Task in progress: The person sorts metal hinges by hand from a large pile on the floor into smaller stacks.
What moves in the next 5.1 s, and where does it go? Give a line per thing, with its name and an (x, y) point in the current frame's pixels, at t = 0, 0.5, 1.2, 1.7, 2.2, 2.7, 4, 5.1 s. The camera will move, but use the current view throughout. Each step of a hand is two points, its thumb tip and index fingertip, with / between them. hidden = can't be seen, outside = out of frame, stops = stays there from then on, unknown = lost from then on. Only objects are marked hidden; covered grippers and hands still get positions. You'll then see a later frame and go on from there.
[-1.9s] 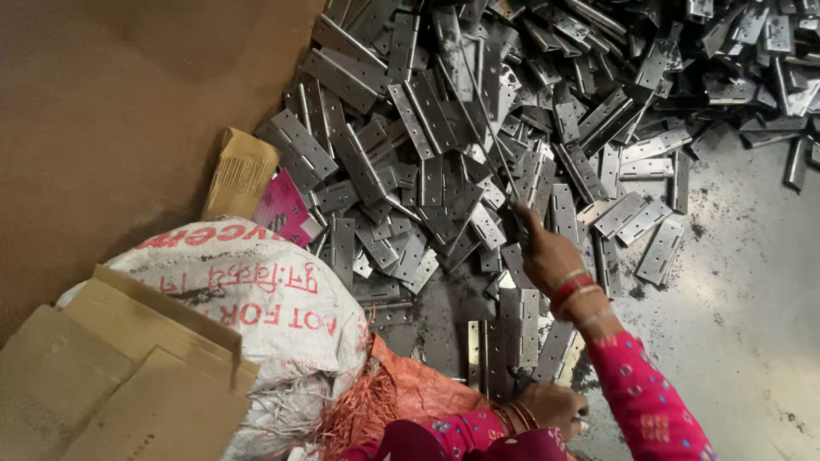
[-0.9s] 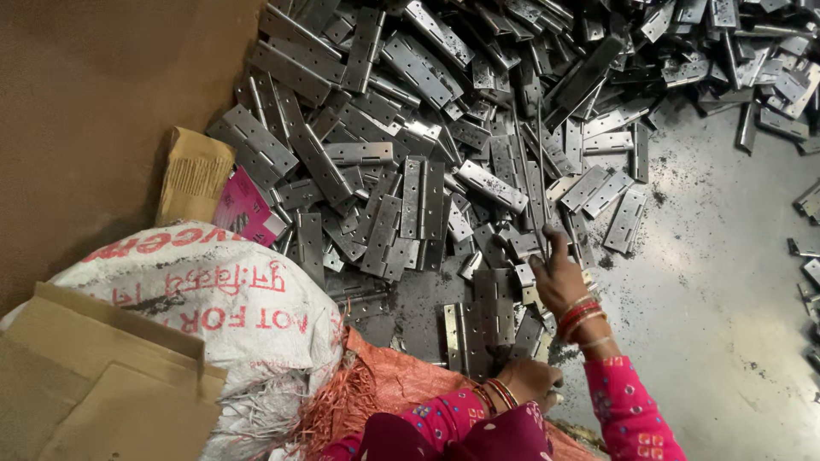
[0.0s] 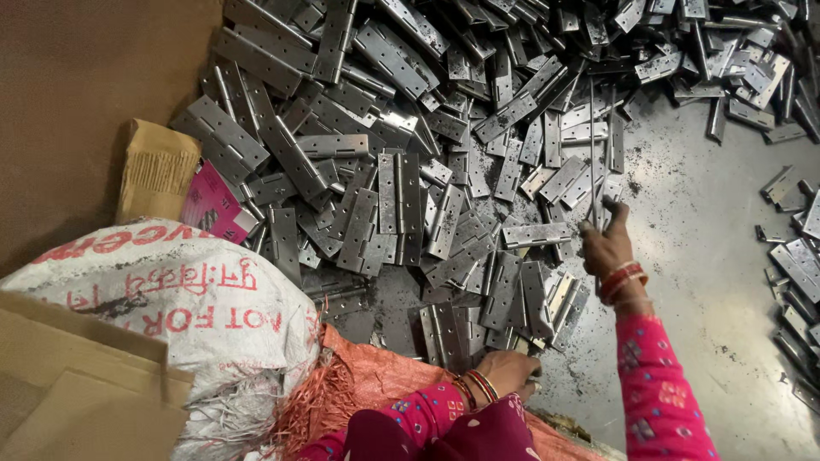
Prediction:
long metal tongs with bent tips: (600, 173) (571, 345) (682, 322) stops
stack of folded steel hinges: hidden hidden hidden hidden hidden (533, 311) (521, 330) (482, 329)
dark steel hinge: hidden hidden hidden hidden hidden hidden (447, 338) (475, 325)
left hand: (547, 389)/(547, 368) (536, 388)/(537, 372) (536, 361)/(544, 351) unknown
right hand: (574, 215)/(604, 188) (566, 420)/(592, 383) (611, 331)/(643, 304) unknown

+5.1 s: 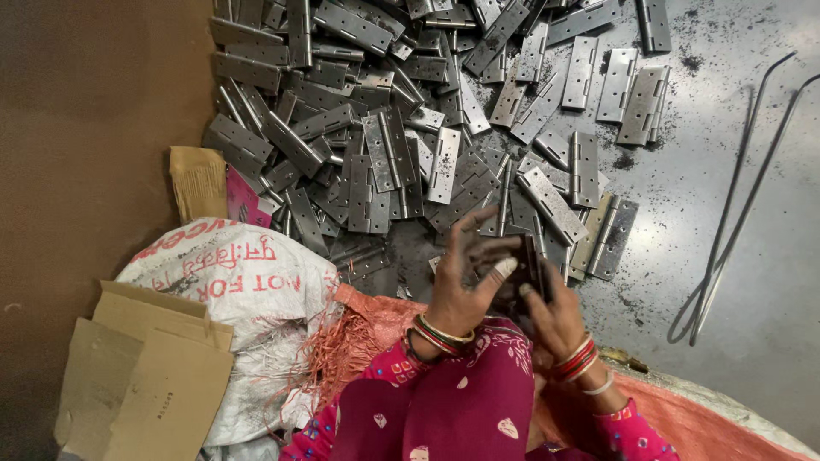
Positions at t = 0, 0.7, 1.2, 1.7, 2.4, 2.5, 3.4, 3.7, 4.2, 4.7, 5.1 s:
stack of folded steel hinges: (534, 269) (569, 271) (582, 233) (579, 234) (573, 293) (580, 283) (582, 282) (582, 287) (550, 283) (568, 281) (584, 279)
steel hinge: hidden (471, 276) (497, 227) (470, 236) hidden hidden hidden hidden hidden hidden hidden
steel hinge: hidden hidden hidden hidden (519, 241) (518, 248) (527, 252) (480, 252) (508, 280) (517, 277) (534, 279)
left hand: (511, 266)/(488, 217) (465, 273)/(439, 246) (492, 230)/(486, 214) (457, 195)/(471, 204) (528, 260)/(519, 239) (527, 278)/(511, 248) (511, 230)/(519, 224) (495, 231)/(485, 212) (505, 250)/(524, 246) (536, 270)/(533, 258) (533, 278)/(539, 269)
right hand: (524, 288)/(530, 258) (567, 253)/(561, 251) (590, 202)/(580, 196) (603, 193)/(582, 188) (590, 245)/(559, 265) (600, 246)/(564, 266) (579, 255)/(555, 252) (586, 251)/(565, 254) (568, 260)/(553, 260) (567, 268)/(580, 262) (586, 263)/(603, 260)

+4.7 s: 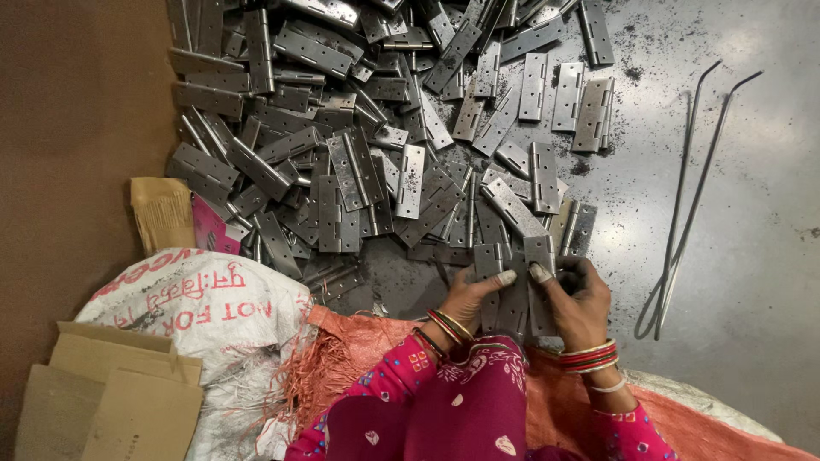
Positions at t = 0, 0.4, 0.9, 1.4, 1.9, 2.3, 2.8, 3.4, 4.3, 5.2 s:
stack of folded steel hinges: (542, 284) (557, 282) (537, 279) (532, 271) (623, 265) (628, 266) (578, 267) (566, 287) (560, 287) (556, 289)
shiny steel hinge: (514, 211) (514, 211) (514, 211) (514, 211) (519, 220) (488, 220) (550, 279) hidden hidden hidden
shiny steel hinge: (410, 181) (410, 181) (410, 181) (410, 181) (410, 181) (410, 181) (410, 181) (415, 176) (439, 199) (470, 239)
left hand: (510, 276)/(507, 265) (508, 284)/(514, 275) (497, 274)/(505, 263) (517, 259)/(523, 241) (505, 221)/(527, 199) (492, 233)/(482, 220) (536, 274)/(534, 257) (426, 206)/(408, 170) (437, 217)/(434, 199) (470, 241)/(452, 218)
right hand: (539, 272)/(552, 265) (556, 266)/(572, 262) (555, 269)/(564, 261) (526, 275)/(517, 272) (630, 253)/(615, 263) (640, 252)/(615, 262) (581, 267)/(563, 256) (556, 266)/(551, 263) (545, 267)/(542, 264) (545, 270)/(545, 263)

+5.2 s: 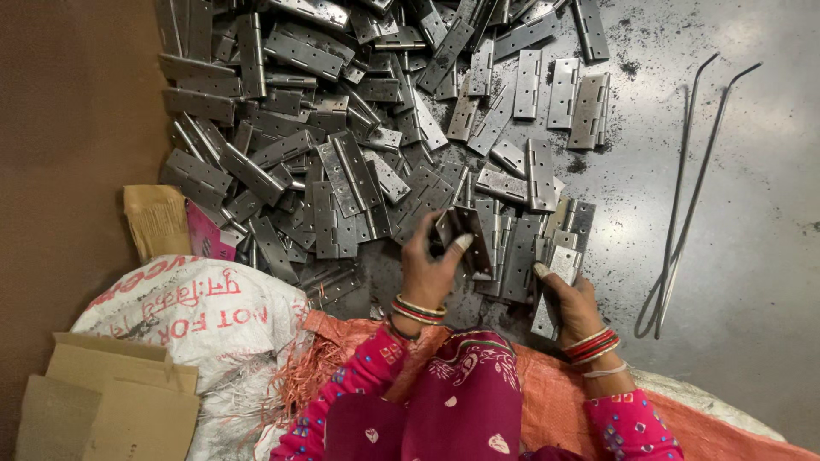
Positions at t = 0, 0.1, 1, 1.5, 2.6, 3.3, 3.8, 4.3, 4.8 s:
shiny steel hinge: (466, 241) (466, 252) (468, 263) (569, 271) hidden hidden hidden hidden hidden
steel hinge: (489, 241) (489, 241) (489, 241) (489, 241) (480, 247) (531, 275) hidden hidden hidden
left hand: (468, 241)/(450, 218) (477, 241)/(466, 223) (469, 238)/(468, 240) (546, 276)/(530, 260) (480, 250)/(472, 243) (534, 268)/(535, 253) (429, 220)/(417, 193) (419, 243)/(419, 198) (409, 202)/(406, 188)

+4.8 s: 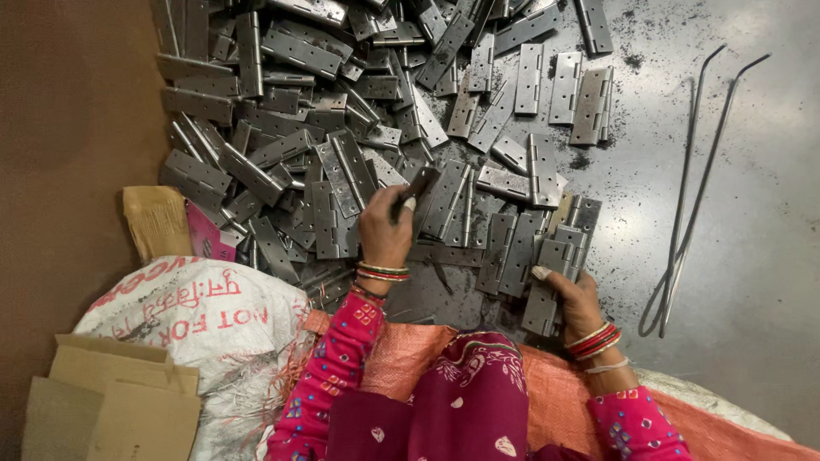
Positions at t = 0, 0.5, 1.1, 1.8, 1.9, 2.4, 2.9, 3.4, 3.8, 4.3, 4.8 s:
dark steel hinge: (415, 192) (416, 198) (494, 260) (515, 265) (516, 264) (523, 253) (532, 300) hidden hidden hidden hidden
dark steel hinge: (347, 173) (347, 173) (347, 173) (347, 173) (347, 173) (347, 173) (347, 173) (353, 173) (353, 175) (380, 195) (379, 220)
gray steel hinge: (333, 220) (333, 220) (333, 220) (333, 220) (333, 220) (333, 220) (333, 220) (328, 223) (325, 224) (321, 226) (338, 249)
left hand: (410, 200)/(407, 186) (409, 204)/(385, 183) (486, 251)/(476, 227) (532, 298)/(504, 239) (527, 297)/(507, 239) (530, 276)/(512, 234) (537, 293)/(529, 265) (390, 206)/(354, 176) (377, 196)/(353, 173) (393, 198)/(381, 191) (402, 239)/(388, 232)
right hand: (545, 272)/(547, 262) (541, 272)/(542, 262) (542, 268)/(545, 258) (544, 270)/(542, 259) (544, 269)/(543, 258) (556, 260)/(542, 260) (543, 267)/(544, 258) stops

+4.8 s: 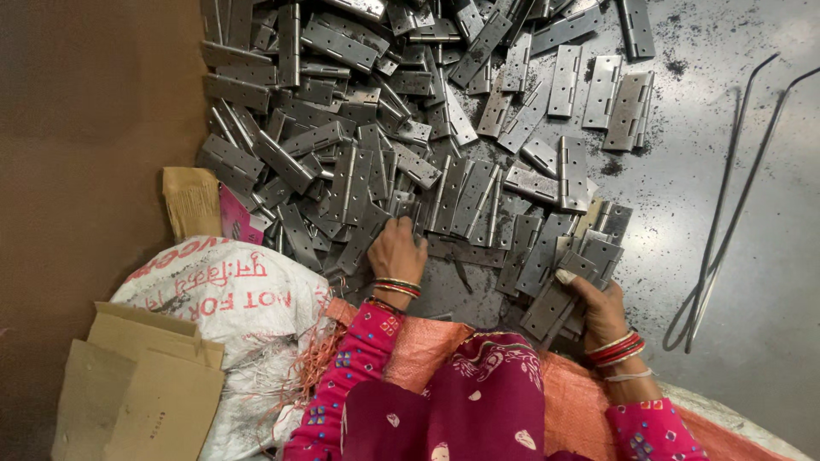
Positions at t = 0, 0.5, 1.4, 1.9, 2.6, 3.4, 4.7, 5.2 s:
dark steel hinge: (401, 215) (402, 215) (402, 212) (402, 215) (404, 214) (458, 230) (540, 274) (532, 279)
gray steel hinge: (359, 241) (365, 266) stops
left hand: (422, 236)/(408, 228) (434, 241)/(415, 220) (429, 236)/(410, 208) (427, 239)/(397, 197) (409, 227)/(401, 205) (455, 233)/(445, 206) (545, 274)/(535, 248) (538, 249)/(540, 241)

